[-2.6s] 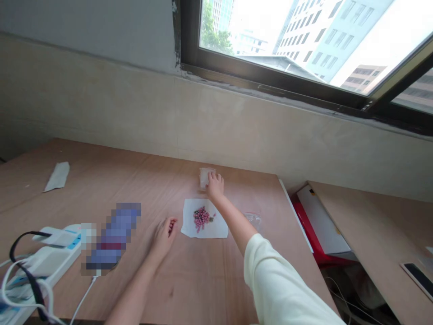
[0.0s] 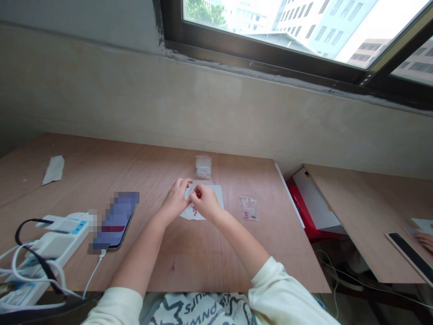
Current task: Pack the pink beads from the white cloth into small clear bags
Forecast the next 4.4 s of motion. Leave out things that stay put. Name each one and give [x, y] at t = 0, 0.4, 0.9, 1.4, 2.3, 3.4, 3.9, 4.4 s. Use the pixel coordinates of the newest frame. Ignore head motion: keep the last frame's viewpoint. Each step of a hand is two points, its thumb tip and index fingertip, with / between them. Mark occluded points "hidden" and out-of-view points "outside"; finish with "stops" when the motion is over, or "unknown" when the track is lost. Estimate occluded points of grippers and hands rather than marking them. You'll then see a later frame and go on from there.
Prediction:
small clear zip bag: [189, 196] [189, 199] [183, 199] stops
left hand: [189, 193]/[193, 185] [189, 200]/[199, 193] [192, 206]/[189, 192] [190, 208]/[188, 196] [192, 207]/[189, 195] [191, 205]/[187, 194] [190, 210]/[188, 198] [191, 207]/[190, 195]
right hand: [195, 194]/[197, 198] [199, 196]/[202, 200] [208, 186]/[206, 191] [213, 200]/[209, 200] [207, 200]/[206, 199] [202, 211]/[202, 210] [203, 208]/[203, 209] [202, 204]/[200, 204]

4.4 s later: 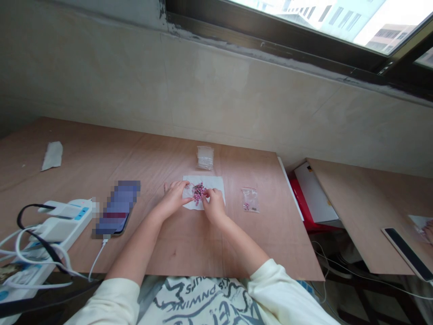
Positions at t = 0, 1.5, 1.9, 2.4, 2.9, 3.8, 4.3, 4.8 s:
small clear zip bag: [185, 191] [185, 195] [186, 192] [186, 195] [184, 193] [191, 193] [201, 193] [200, 194]
left hand: [192, 198]/[191, 186] [189, 202]/[188, 191] [190, 199]/[189, 188] [190, 202]/[190, 190] [188, 199]/[187, 189] [196, 196]/[192, 183] [195, 183]/[194, 185] [195, 187]/[193, 189]
right hand: [203, 195]/[201, 194] [201, 202]/[202, 200] [199, 194]/[199, 192] [198, 192]/[197, 193] [199, 201]/[198, 199] [193, 196]/[192, 194] [210, 188]/[211, 188] [210, 187]/[211, 189]

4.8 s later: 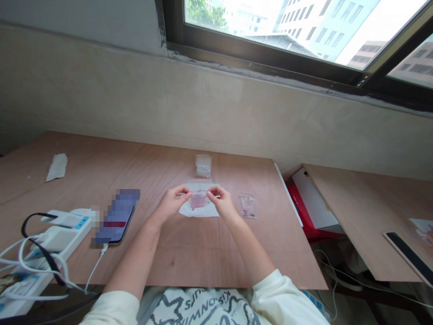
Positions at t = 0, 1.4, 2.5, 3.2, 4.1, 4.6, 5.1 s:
small clear zip bag: [198, 200] [199, 204] [200, 201] [222, 198] [247, 203] stops
left hand: [193, 193]/[192, 196] [198, 194]/[195, 200] [197, 195]/[196, 198] [185, 195]/[186, 198] [175, 205]/[177, 206] stops
right hand: [208, 193]/[208, 195] [206, 194]/[209, 199] [208, 194]/[210, 198] [229, 197]/[229, 201] [256, 204]/[254, 205] [253, 199]/[257, 198] [204, 167]/[202, 165]

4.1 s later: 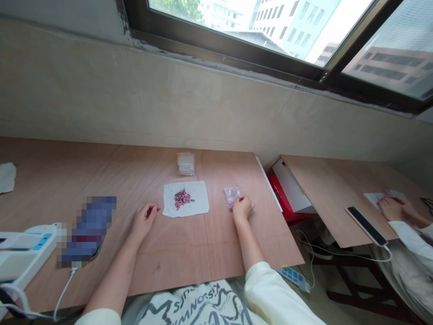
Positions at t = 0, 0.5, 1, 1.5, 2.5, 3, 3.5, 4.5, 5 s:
small clear zip bag: hidden hidden [185, 158] [193, 154] [176, 200] [174, 204] [171, 201] [161, 204] [162, 207]
left hand: [157, 207]/[159, 209] [156, 208]/[158, 210] [154, 208]/[158, 211] [155, 204]/[158, 207] [176, 198]/[174, 201] [174, 200]/[173, 204] [173, 202]/[176, 193] [169, 209]/[168, 196] [168, 212]/[168, 199]
right hand: [240, 197]/[238, 198] [236, 192]/[240, 191] [186, 165]/[184, 163] [202, 157]/[198, 157] [176, 196]/[175, 201] [178, 200]/[179, 205] [177, 200]/[181, 203] [195, 199]/[195, 196] [195, 198]/[193, 198]

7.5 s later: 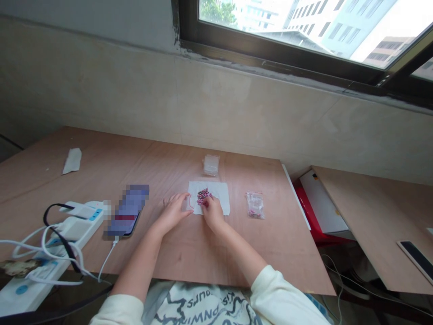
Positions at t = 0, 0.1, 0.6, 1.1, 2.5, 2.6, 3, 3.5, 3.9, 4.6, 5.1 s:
small clear zip bag: [187, 203] [188, 204] [191, 200] [188, 205] [189, 201] [190, 202] [194, 203] [202, 202] [206, 203] [209, 207] [210, 206]
left hand: [191, 209]/[190, 196] [191, 211]/[191, 198] [195, 207]/[194, 194] [193, 211]/[192, 198] [193, 207]/[192, 195] [193, 207]/[192, 195] [198, 207]/[197, 195] [199, 195]/[198, 195] [200, 199]/[199, 200] [205, 202]/[206, 202] [210, 199]/[210, 202]
right hand: [204, 205]/[202, 204] [204, 204]/[202, 204] [207, 200]/[206, 199] [206, 205]/[204, 204] [202, 206]/[202, 204] [203, 206]/[202, 205] [198, 201]/[196, 200] [210, 198]/[210, 195] [214, 200]/[216, 201] [214, 201]/[217, 203] [211, 198]/[216, 202]

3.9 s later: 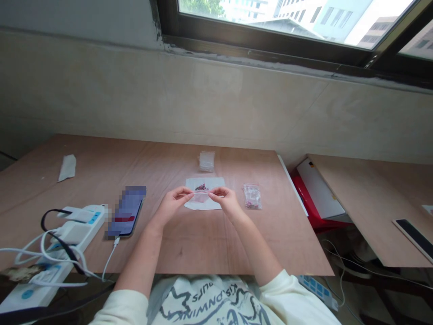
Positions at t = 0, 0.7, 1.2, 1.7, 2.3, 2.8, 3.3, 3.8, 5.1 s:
small clear zip bag: [201, 198] [205, 202] [206, 200] [200, 202] [202, 196] [202, 198] [197, 201] [244, 191] [250, 192]
left hand: [195, 194]/[194, 196] [200, 196]/[201, 197] [205, 194]/[205, 196] [197, 194]/[197, 196] [201, 189]/[201, 192] [201, 190]/[201, 194] [195, 187]/[194, 191] [187, 198]/[185, 200] [183, 203]/[186, 206]
right hand: [209, 194]/[211, 195] [209, 195]/[212, 197] [206, 192]/[211, 196] [202, 196]/[204, 197] [206, 186]/[211, 192] [203, 187]/[210, 194] [203, 187]/[202, 194] [241, 188]/[242, 193] [210, 166]/[208, 168]

